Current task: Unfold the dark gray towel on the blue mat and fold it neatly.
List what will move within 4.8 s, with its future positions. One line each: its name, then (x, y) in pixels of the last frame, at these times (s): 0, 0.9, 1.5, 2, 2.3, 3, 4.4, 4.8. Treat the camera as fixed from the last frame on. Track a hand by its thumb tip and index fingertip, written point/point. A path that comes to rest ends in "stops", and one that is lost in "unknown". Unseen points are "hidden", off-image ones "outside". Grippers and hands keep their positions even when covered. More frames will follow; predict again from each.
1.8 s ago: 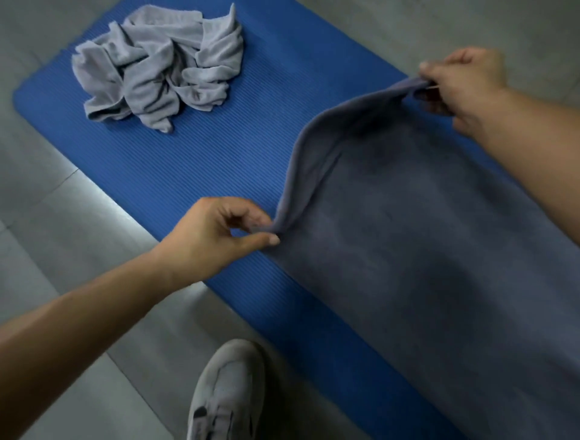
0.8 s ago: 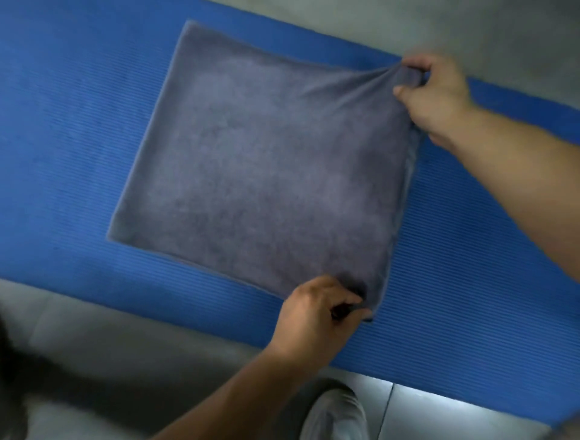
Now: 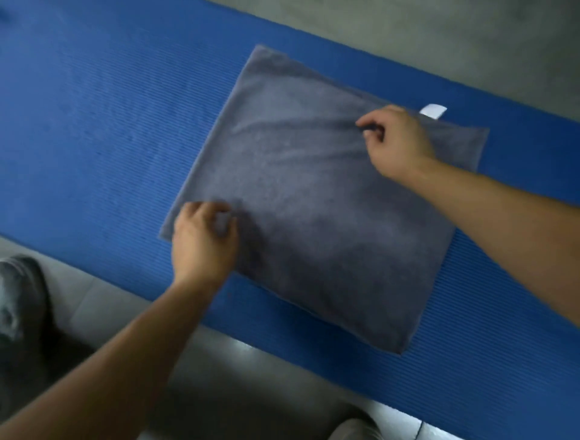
dark gray towel: (326, 200) (303, 188) (227, 160) (279, 181) (303, 185) (297, 195) (179, 149) (218, 162)
left hand: (231, 220)/(227, 214) (169, 208)/(160, 217) (82, 180)/(84, 191) (267, 269)/(260, 273) (316, 289)/(310, 293) (229, 244)/(217, 229) (114, 211)/(103, 215) (204, 258)/(204, 254)
right hand: (371, 131)/(361, 124) (250, 52)/(259, 49) outside (354, 61)/(340, 45) (397, 106)/(393, 90) (338, 116)/(330, 104) (218, 34)/(215, 34) (289, 96)/(287, 96)

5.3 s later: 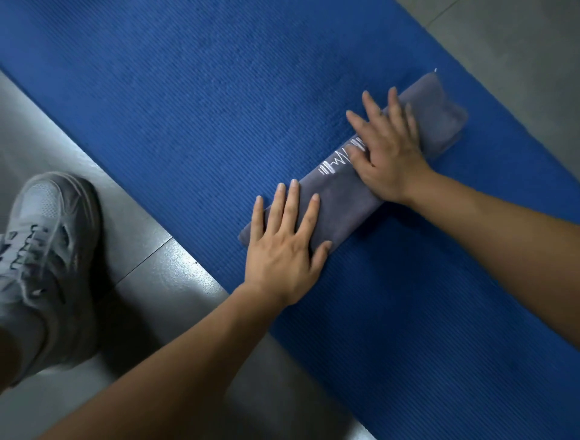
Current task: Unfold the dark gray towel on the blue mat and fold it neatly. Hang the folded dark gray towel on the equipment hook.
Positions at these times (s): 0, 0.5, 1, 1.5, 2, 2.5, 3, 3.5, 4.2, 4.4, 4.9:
dark gray towel: (352, 180) (354, 178) (361, 182) (451, 153) hidden hidden hidden hidden hidden hidden hidden
left hand: (326, 239)/(309, 197) (328, 245)/(303, 198) (348, 160)/(331, 153) (572, 22)/(492, 60) unknown
right hand: (350, 147)/(353, 117) (371, 134)/(397, 100) (377, 186)/(381, 173) (535, 155)/(441, 164) unknown

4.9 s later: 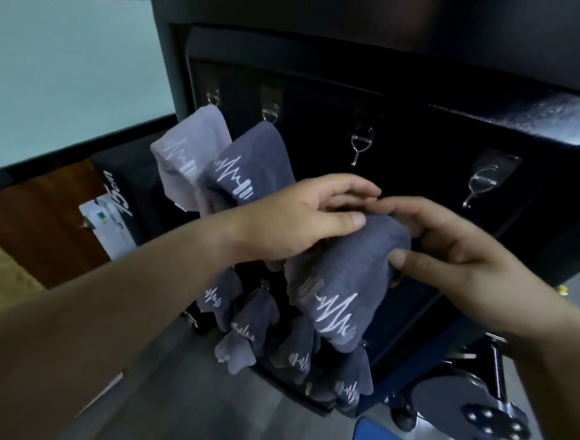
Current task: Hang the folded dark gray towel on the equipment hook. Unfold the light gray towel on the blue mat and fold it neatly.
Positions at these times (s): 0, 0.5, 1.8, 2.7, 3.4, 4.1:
dark gray towel: (349, 277) (343, 211) (357, 226) (348, 224) (358, 259) hidden
left hand: (354, 219)/(375, 195) (332, 142)/(324, 135) (346, 159)/(351, 144) (318, 199)/(338, 210) (333, 413)/(330, 398) outside
right hand: (395, 256)/(372, 209) (387, 170)/(390, 155) (363, 185)/(364, 160) (360, 231)/(364, 198) outside unknown

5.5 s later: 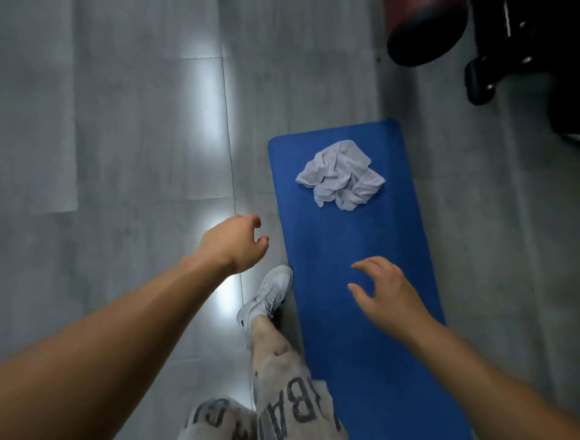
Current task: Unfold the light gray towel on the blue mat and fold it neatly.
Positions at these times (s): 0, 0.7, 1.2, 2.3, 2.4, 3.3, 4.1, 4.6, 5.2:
light gray towel: (341, 175) (341, 175) (341, 184) outside outside outside (389, 422) (385, 408) (371, 374)
left hand: (265, 234)/(257, 222) (319, 170)/(314, 157) (339, 176)/(334, 171) outside outside (425, 418)/(421, 413) (401, 346)/(393, 344) (387, 330)/(380, 333) (332, 315)/(332, 311)
right hand: (351, 284)/(353, 266) (329, 190)/(341, 181) (346, 184)/(357, 189) outside outside (410, 436)/(430, 434) (428, 432)/(423, 433) (430, 417)/(427, 420) (422, 340)/(420, 335)

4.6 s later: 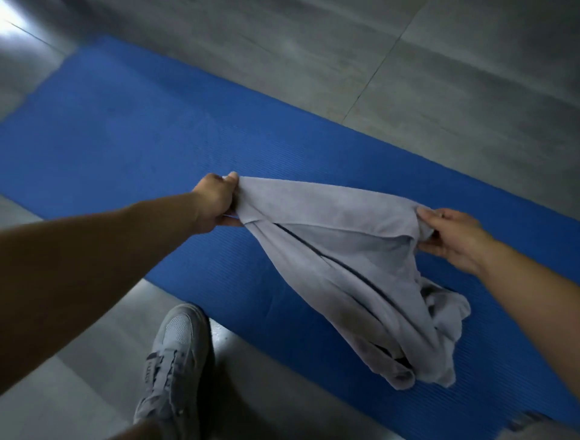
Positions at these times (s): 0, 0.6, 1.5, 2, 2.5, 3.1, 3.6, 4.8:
light gray towel: (358, 268) (290, 248) (244, 207) (258, 211) (281, 228) (314, 231) (342, 251) (357, 241)
left hand: (235, 171)/(241, 187) (185, 243)/(184, 239) (123, 194)/(101, 193) (299, 211)/(303, 208) (393, 216)/(403, 210) (395, 187)/(396, 183) (469, 246)/(474, 237) (434, 290)/(425, 278)
right hand: (417, 211)/(419, 220) (296, 139)/(293, 142) (245, 132)/(248, 123) (363, 221)/(378, 216) (396, 229)/(400, 238) (437, 243)/(432, 246) (481, 252)/(481, 252) (489, 337)/(487, 346)

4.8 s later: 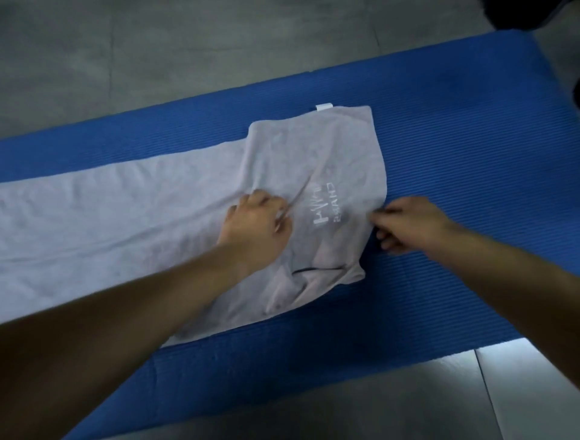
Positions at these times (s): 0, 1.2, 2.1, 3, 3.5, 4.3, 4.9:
light gray towel: (181, 231) (197, 245) (79, 287) outside outside (235, 239) (241, 241)
left hand: (289, 218)/(284, 210) (310, 255)/(296, 211) outside outside outside (350, 339)/(348, 330) (370, 321)/(375, 310)
right hand: (369, 218)/(374, 228) (452, 296)/(442, 277) (11, 277)/(17, 264) outside outside (301, 107)/(293, 91) (319, 139)/(313, 122)

